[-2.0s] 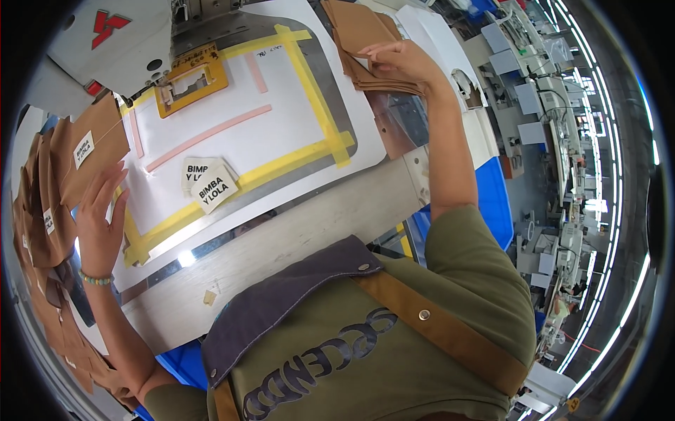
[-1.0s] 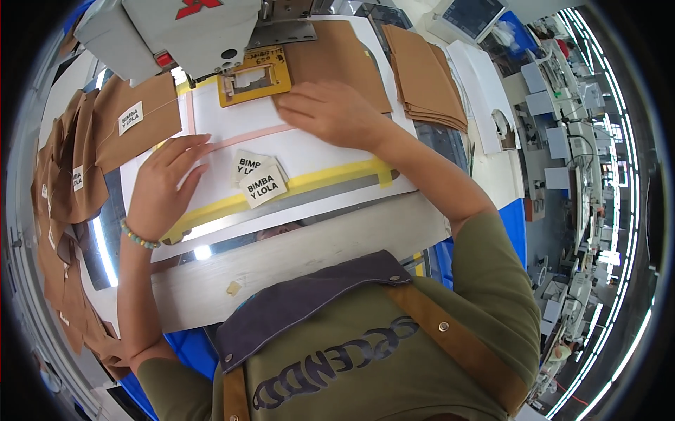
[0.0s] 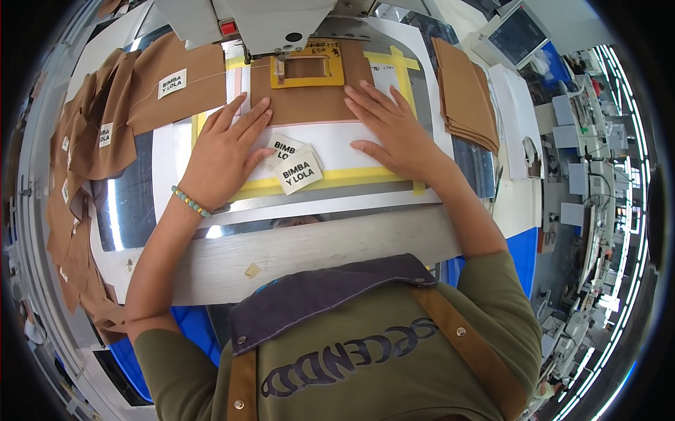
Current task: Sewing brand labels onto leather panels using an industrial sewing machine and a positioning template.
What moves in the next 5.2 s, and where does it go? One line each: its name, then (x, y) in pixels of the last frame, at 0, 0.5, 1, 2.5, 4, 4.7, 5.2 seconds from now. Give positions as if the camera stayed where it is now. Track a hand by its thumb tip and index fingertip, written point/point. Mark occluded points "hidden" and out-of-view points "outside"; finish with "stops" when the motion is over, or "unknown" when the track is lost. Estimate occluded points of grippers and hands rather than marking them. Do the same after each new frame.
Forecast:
white BIMBA Y LOLA label: (298, 173) (298, 173) (298, 173) (298, 173) (294, 176) (296, 69) (301, 71)
left hand: (262, 152)/(268, 111) (249, 158)/(253, 114) (242, 151)/(244, 106) outside (257, 169)/(263, 143) (282, 135)/(295, 89) (284, 123)/(292, 81)
right hand: (352, 145)/(350, 102) (356, 142)/(352, 97) (373, 136)/(363, 98) (358, 150)/(351, 111) (315, 193)/(301, 174) (321, 73)/(322, 67) (325, 108)/(323, 84)

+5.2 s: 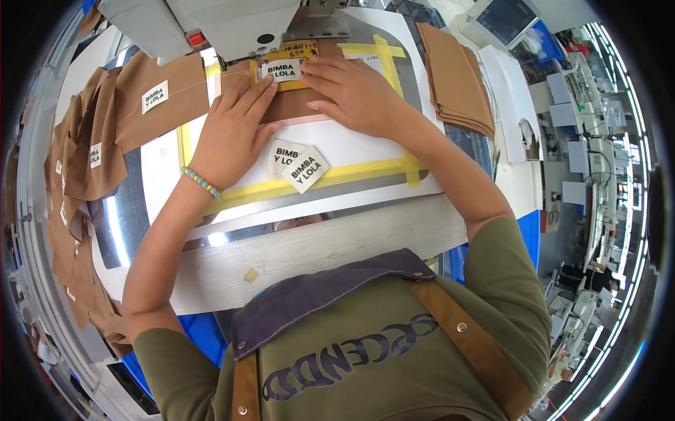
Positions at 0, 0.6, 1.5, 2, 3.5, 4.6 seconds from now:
brown leather panel: (283, 88) (282, 89) (274, 96) (270, 84) (276, 88) (263, 82)
white BIMBA Y LOLA label: (282, 71) (279, 74) (275, 73) (268, 64) (262, 74) (179, 104)
left hand: (270, 125)/(274, 82) (270, 114)/(270, 83) (170, 368)/(120, 336) outside (255, 100)/(268, 77) (226, 100)/(221, 68)
right hand: (311, 105)/(307, 81) (291, 100)/(285, 80) (283, 100)/(275, 83) (274, 92)/(267, 72) (378, 42)/(380, 25) (370, 47)/(369, 32)

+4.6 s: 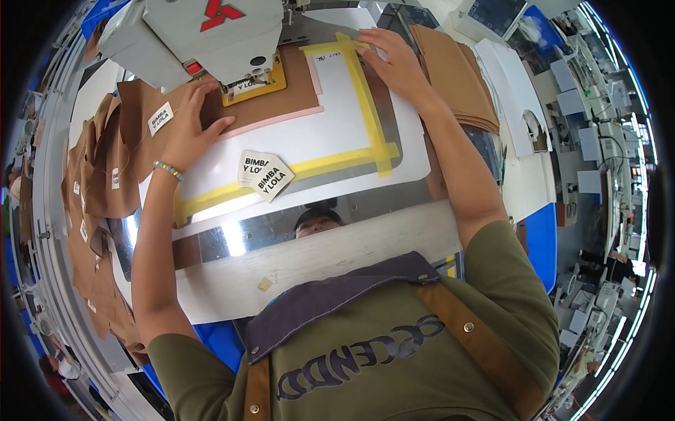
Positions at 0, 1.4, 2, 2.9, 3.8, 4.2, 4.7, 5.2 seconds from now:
brown leather panel: (264, 97) (188, 119) (188, 119) (165, 117) (167, 123) stops
brown leather panel: (456, 74) (456, 74) (456, 74) (449, 71) (317, 82) (295, 99) (282, 101) (279, 102)
brown leather panel with label: (158, 118) (110, 158) (111, 162) (104, 183) stops
white BIMBA Y LOLA label: (249, 84) (249, 84) (249, 84) (161, 116) stops
left hand: (227, 118)/(219, 88) (146, 169)/(147, 162) (98, 192)/(96, 179) (164, 128)/(162, 99) (245, 154)/(251, 122) (252, 175)/(255, 131) (243, 178)/(241, 134) (236, 178)/(231, 137)
right hand: (360, 52)/(358, 38) (405, 109)/(406, 101) (415, 113)/(417, 106) (436, 105)/(438, 95) (270, 140)/(270, 136) (364, 116)/(359, 96) (356, 146)/(339, 107) unknown

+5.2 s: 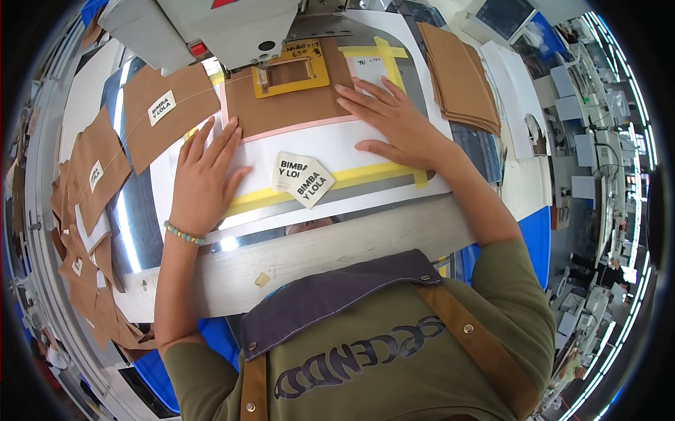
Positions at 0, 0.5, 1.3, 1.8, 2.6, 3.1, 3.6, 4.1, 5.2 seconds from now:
brown leather panel: (289, 93) (297, 96) (288, 95) (291, 96) (283, 104) (288, 99) (285, 99) (286, 98) (290, 76)
white BIMBA Y LOLA label: (311, 185) (311, 185) (311, 185) (311, 185) (290, 81) (286, 77) (282, 78) (281, 79) (283, 63)
left hand: (238, 169)/(236, 126) (242, 167)/(241, 125) (242, 163)/(234, 117) (244, 167)/(243, 124) (239, 158)/(245, 115) (279, 130)/(278, 85) (266, 131)/(268, 91) (249, 132)/(252, 99) (238, 109)/(243, 80)

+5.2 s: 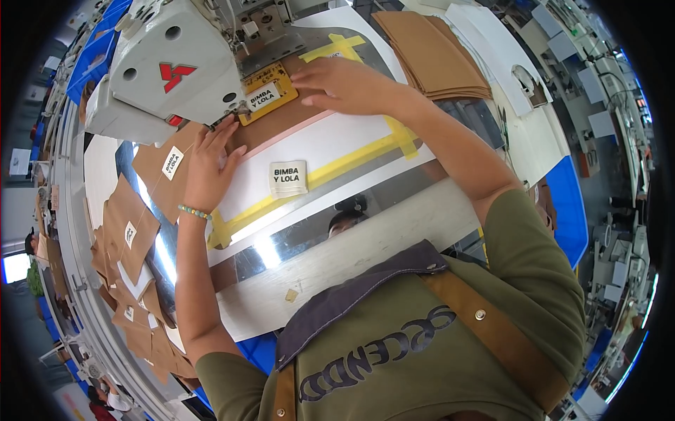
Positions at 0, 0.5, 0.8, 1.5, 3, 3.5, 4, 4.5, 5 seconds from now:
brown leather panel: (171, 164) (171, 164) (171, 164) (171, 164) (171, 164) (162, 169) (137, 185) (134, 197) (134, 197)
brown leather panel: (272, 107) (276, 116) (264, 127) (266, 129) (286, 109) (213, 146) (174, 169) (180, 167) (177, 174)
brown leather panel: (430, 53) (430, 53) (430, 53) (430, 53) (430, 53) (430, 55) (430, 55) (424, 47) (339, 82)
white BIMBA Y LOLA label: (172, 162) (172, 162) (172, 162) (172, 162) (172, 162) (165, 171) (148, 184) (134, 196) (134, 196)
white BIMBA Y LOLA label: (263, 98) (257, 105) (246, 119) (249, 119) (270, 108) (201, 147) (168, 172) stops
left hand: (238, 149)/(234, 123) (247, 143)/(245, 117) (249, 147)/(250, 126) (252, 148)/(254, 124) (233, 148)/(239, 135) (177, 199)/(182, 184) (148, 207)/(149, 182) (187, 197)/(191, 175) (249, 198)/(257, 172)
right hand: (308, 103)/(297, 85) (331, 60)/(328, 52) (331, 65)/(326, 57) (338, 57)/(332, 55) (432, 69)/(428, 58) (442, 85)/(438, 76) (445, 85)/(442, 80) (430, 31)/(430, 28) (318, 134)/(307, 136)

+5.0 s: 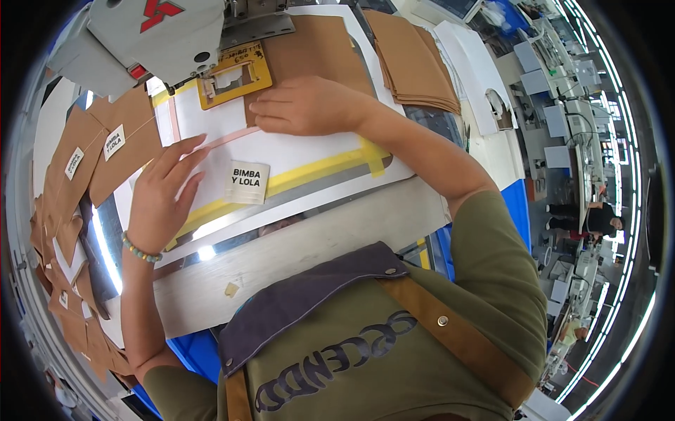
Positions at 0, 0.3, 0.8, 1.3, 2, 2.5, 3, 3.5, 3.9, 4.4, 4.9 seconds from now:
brown leather panel: (311, 68) (274, 80) (273, 84) (273, 70) (274, 74) (257, 72) (249, 104) (223, 114) (216, 110) (234, 101) (229, 104)
brown leather panel: hidden hidden hidden (278, 76) (274, 97) (268, 103) (338, 54) (383, 48) stops
left hand: (192, 178)/(205, 151) (218, 163)/(221, 123) (215, 150)/(226, 128) (207, 126)/(209, 117) (210, 127)/(214, 123) (200, 122)/(203, 115) (173, 144)/(184, 130) (176, 169)/(181, 151) (202, 175)/(194, 135) (226, 160)/(216, 117) (205, 175)/(195, 136)
right hand: (277, 118)/(265, 118) (249, 133)/(245, 126) (334, 99)/(334, 75) (331, 96)/(328, 86) (336, 87)/(327, 81) (316, 104)/(299, 99) (390, 47)/(384, 35) (371, 107)/(358, 78) (296, 149)/(280, 104) (305, 136)/(293, 94) unknown

